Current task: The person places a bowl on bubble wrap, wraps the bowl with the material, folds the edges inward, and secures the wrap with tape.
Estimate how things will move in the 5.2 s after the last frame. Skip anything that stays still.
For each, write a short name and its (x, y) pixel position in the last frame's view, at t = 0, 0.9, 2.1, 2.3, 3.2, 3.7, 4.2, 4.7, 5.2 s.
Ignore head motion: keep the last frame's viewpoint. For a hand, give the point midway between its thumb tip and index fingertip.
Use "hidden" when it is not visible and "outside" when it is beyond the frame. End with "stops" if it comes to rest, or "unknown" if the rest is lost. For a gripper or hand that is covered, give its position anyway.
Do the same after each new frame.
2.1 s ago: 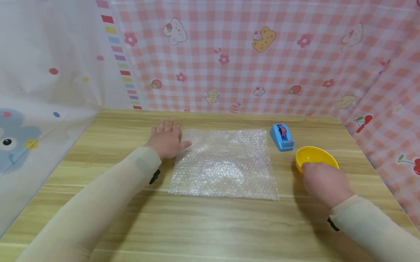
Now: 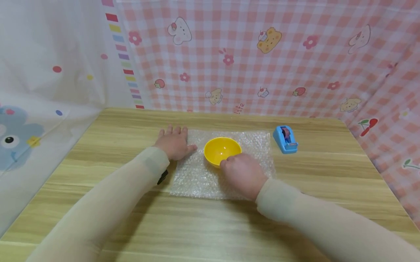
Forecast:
right hand: (226, 170) (227, 171) (227, 172) (227, 172) (227, 172) (227, 171) (226, 170) (225, 171) (230, 159)

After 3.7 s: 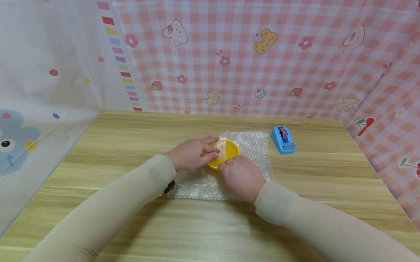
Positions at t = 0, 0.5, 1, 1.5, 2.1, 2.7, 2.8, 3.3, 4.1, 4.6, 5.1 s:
right hand: (224, 172) (224, 171) (223, 172) (228, 160) (252, 149) (259, 143) (259, 143) (260, 144) (259, 144) (258, 142) (259, 136)

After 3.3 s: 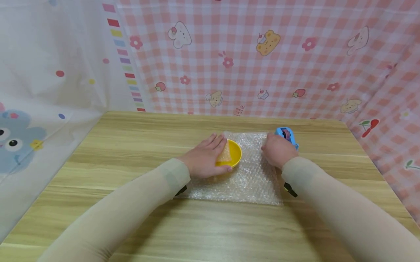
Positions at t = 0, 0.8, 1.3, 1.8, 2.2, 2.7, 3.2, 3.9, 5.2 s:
right hand: (262, 145) (262, 145) (261, 143) (262, 137) (262, 134) (260, 136) (254, 141) (249, 140) (236, 146)

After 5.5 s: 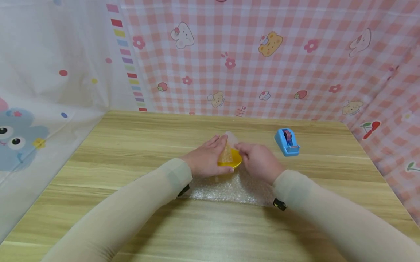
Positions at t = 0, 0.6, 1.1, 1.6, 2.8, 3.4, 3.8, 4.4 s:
right hand: (234, 148) (230, 154) (227, 157) (226, 159) (227, 161) (229, 162) (233, 161) (242, 159)

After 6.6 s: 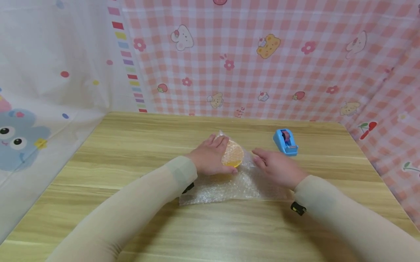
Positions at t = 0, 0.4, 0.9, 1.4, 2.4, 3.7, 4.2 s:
clear bubble wrap sheet: (236, 176) (232, 177) (227, 184) (225, 181) (224, 176) (226, 176) (229, 176)
right hand: (249, 154) (233, 157) (217, 157) (214, 154) unknown

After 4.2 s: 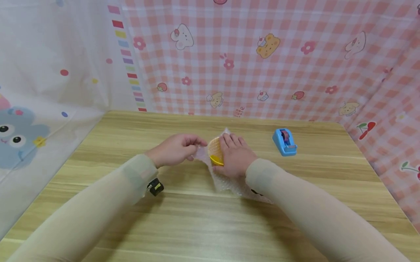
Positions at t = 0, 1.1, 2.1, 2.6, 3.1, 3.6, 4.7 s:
clear bubble wrap sheet: (228, 175) (229, 174) (233, 175) (233, 176) (238, 173) stops
left hand: (201, 146) (217, 145) (224, 140) (230, 145) (231, 146) unknown
right hand: (215, 150) (223, 148) (225, 148) (226, 148) (238, 147) (245, 158) (260, 182)

